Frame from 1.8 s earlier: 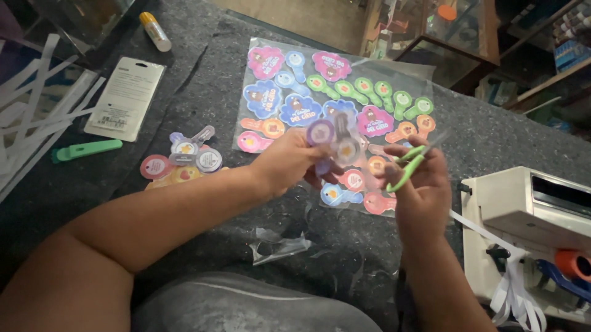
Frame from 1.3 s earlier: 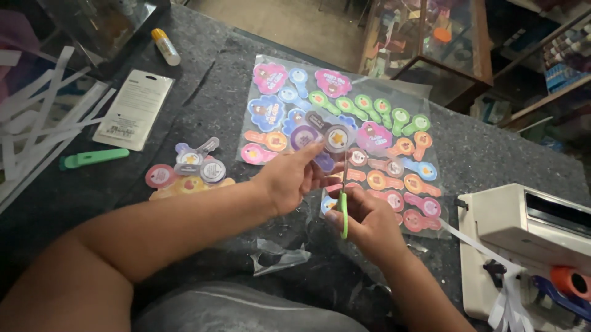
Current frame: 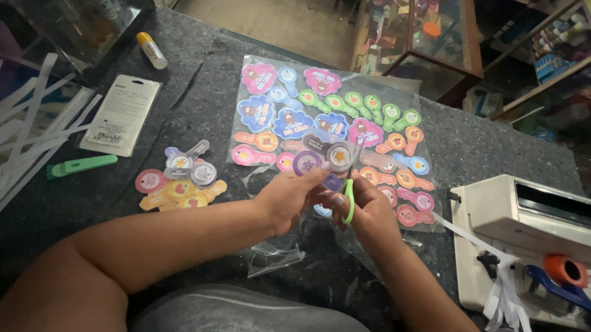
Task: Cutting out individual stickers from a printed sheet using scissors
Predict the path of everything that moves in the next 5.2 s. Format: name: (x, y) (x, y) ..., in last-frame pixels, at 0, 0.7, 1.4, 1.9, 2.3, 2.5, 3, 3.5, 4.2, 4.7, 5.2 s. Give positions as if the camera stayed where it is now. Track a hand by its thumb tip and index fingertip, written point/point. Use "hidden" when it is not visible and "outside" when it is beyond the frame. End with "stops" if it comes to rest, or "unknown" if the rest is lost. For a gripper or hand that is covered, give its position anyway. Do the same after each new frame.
green-handled scissors: (350, 182) (351, 181) (350, 181) (352, 181) (354, 182) (353, 182) (356, 185) (356, 187) (353, 186) (355, 189) (355, 194)
laminated piece with purple and grey stickers: (323, 160) (324, 159) (323, 156) (321, 149) (320, 145) (319, 144) (317, 144) (315, 145) (319, 150) (319, 150) (315, 153)
left hand: (333, 167)/(337, 170) (336, 163)/(341, 170) (336, 161)/(339, 167) (332, 157)/(335, 156) (330, 154)/(330, 154) (328, 153)/(330, 158) (324, 153)/(323, 161) (319, 157)/(319, 163) (318, 165)/(319, 168) (317, 165)/(319, 166) (313, 166)/(313, 167)
right hand: (332, 193)/(333, 189) (335, 193)/(335, 192) (338, 193)/(336, 190) (343, 198)/(338, 187) (345, 199)/(340, 188) (345, 200)/(340, 191) (347, 206)/(342, 195) (347, 210)/(343, 198) (347, 208)/(339, 193) (348, 213)/(342, 198) (351, 221)/(346, 205)

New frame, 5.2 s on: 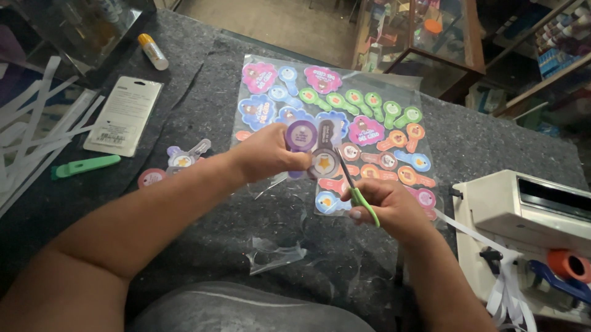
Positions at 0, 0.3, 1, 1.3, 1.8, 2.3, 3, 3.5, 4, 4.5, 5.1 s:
green-handled scissors: (354, 189) (352, 192) (343, 192) (343, 194) (343, 196) (347, 191) (352, 194) (354, 195) (351, 191) (350, 193) (355, 203)
laminated piece with purple and grey stickers: (313, 148) (312, 150) (317, 159) (315, 160) (317, 164) (321, 163) (324, 168) (328, 167) (323, 165) (322, 172) (329, 174)
left hand: (311, 162)/(311, 162) (313, 167)/(314, 168) (318, 182)/(311, 184) (311, 182)/(306, 182) (312, 183)/(307, 184) (316, 177)/(321, 182) (322, 178)/(328, 179) (329, 182)/(332, 183) (320, 179)/(325, 182) (318, 188)/(321, 191) (323, 186)/(326, 190)
right hand: (349, 215)/(344, 200) (349, 218)/(344, 205) (342, 218)/(331, 197) (343, 220)/(332, 202) (343, 223)/(332, 203) (341, 217)/(334, 197) (350, 219)/(338, 197) (339, 213)/(337, 194) (342, 216)/(339, 196) (343, 219)/(337, 197) (338, 218)/(336, 196)

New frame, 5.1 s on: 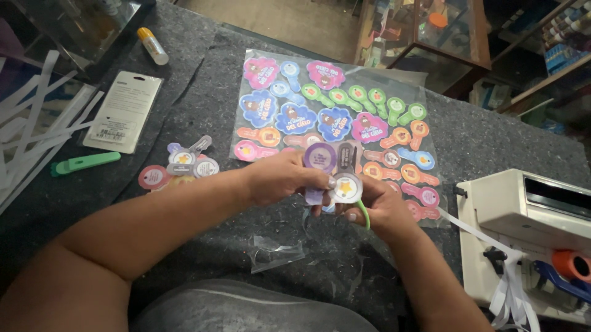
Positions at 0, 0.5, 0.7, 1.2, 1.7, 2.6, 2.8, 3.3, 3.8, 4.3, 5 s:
green-handled scissors: (360, 202) (359, 203) (357, 202) (351, 199) (358, 200) (353, 188) (353, 188) (352, 190) (361, 211) (355, 215) (359, 210)
laminated piece with purple and grey stickers: (334, 172) (338, 175) (339, 174) (342, 177) (337, 174) (326, 178) (326, 178) (325, 180) (335, 184) (339, 187) (336, 182)
left hand: (328, 185)/(331, 189) (343, 186)/(339, 194) (340, 184)/(334, 195) (340, 188)/(336, 206) (336, 185)/(330, 196) (326, 172)/(324, 179) (327, 173)/(326, 181) (329, 179)/(325, 185) (342, 176)/(339, 188) (341, 181)/(336, 197) (343, 177)/(335, 190)
right hand: (342, 217)/(340, 195) (332, 212)/(336, 194) (332, 209)/(337, 196) (328, 203)/(335, 193) (332, 207)/(340, 192) (340, 214)/(338, 189) (340, 213)/(339, 190) (342, 218)/(337, 191) (342, 215)/(339, 186) (335, 216)/(338, 182) (338, 211)/(343, 184)

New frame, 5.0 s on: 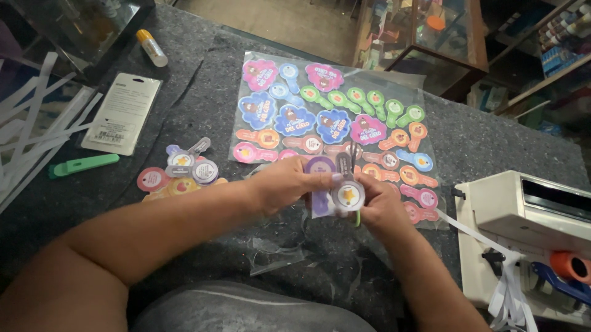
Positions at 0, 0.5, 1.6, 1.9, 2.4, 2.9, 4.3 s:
green-handled scissors: (357, 212) (352, 189) (372, 172) (364, 170) (348, 187) (349, 186) (353, 189)
laminated piece with purple and grey stickers: (334, 184) (319, 178) (315, 192) (321, 185) (323, 182) (323, 183) (329, 186)
left hand: (341, 179)/(334, 192) (330, 180)/(325, 180) (323, 199)/(313, 193) (324, 182)/(316, 187) (334, 178)/(324, 185) (333, 179)/(325, 186) (339, 181)/(329, 190)
right hand: (337, 213)/(342, 186) (343, 217)/(342, 196) (346, 194)/(362, 159) (346, 192)/(352, 167) (337, 209)/(335, 180) (335, 206)/(336, 182) (333, 211)/(335, 186)

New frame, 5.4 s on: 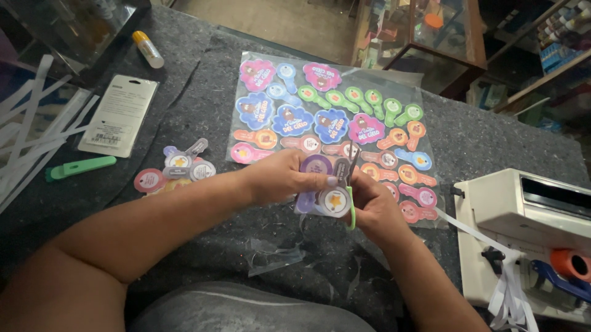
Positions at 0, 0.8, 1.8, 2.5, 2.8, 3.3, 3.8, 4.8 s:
green-handled scissors: (349, 188) (347, 192) (355, 180) (358, 166) (336, 177) (336, 179) (336, 181) (340, 192)
laminated piece with purple and grey stickers: (325, 186) (312, 184) (313, 202) (320, 135) (313, 131) (316, 135) (316, 135) (318, 139)
left hand: (341, 181)/(329, 190) (318, 184)/(313, 186) (324, 206)/(315, 205) (323, 155)/(322, 162) (319, 151)/(320, 158) (324, 155)/(323, 163) (322, 154)/(318, 164) (312, 160)/(309, 164)
right hand: (329, 209)/(331, 186) (340, 220)/(337, 198) (338, 198)/(353, 164) (339, 183)/(350, 159) (327, 198)/(325, 175) (323, 200)/(324, 179) (323, 201)/(324, 185) (332, 216)/(332, 202)

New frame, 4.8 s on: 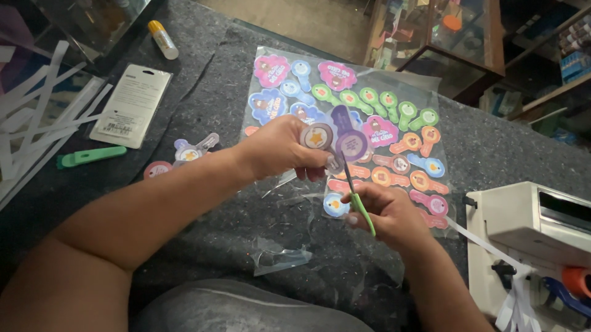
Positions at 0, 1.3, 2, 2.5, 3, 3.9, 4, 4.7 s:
laminated piece with purple and grey stickers: (335, 140) (338, 159) (342, 154) (340, 161) (339, 166) (342, 167) (342, 166) (357, 163)
left hand: (328, 161)/(325, 165) (327, 179)/(324, 181) (335, 175)/(328, 179) (330, 181)/(325, 183) (325, 185)/(322, 187) (331, 169)/(330, 173) (329, 162)/(328, 166) (340, 165)/(344, 167)
right hand: (344, 219)/(344, 205) (346, 228)/(341, 206) (348, 226)/(343, 199) (349, 229)/(344, 210) (344, 235)/(339, 208) (345, 228)/(344, 207) (345, 228)/(343, 207) (339, 217)/(339, 188)

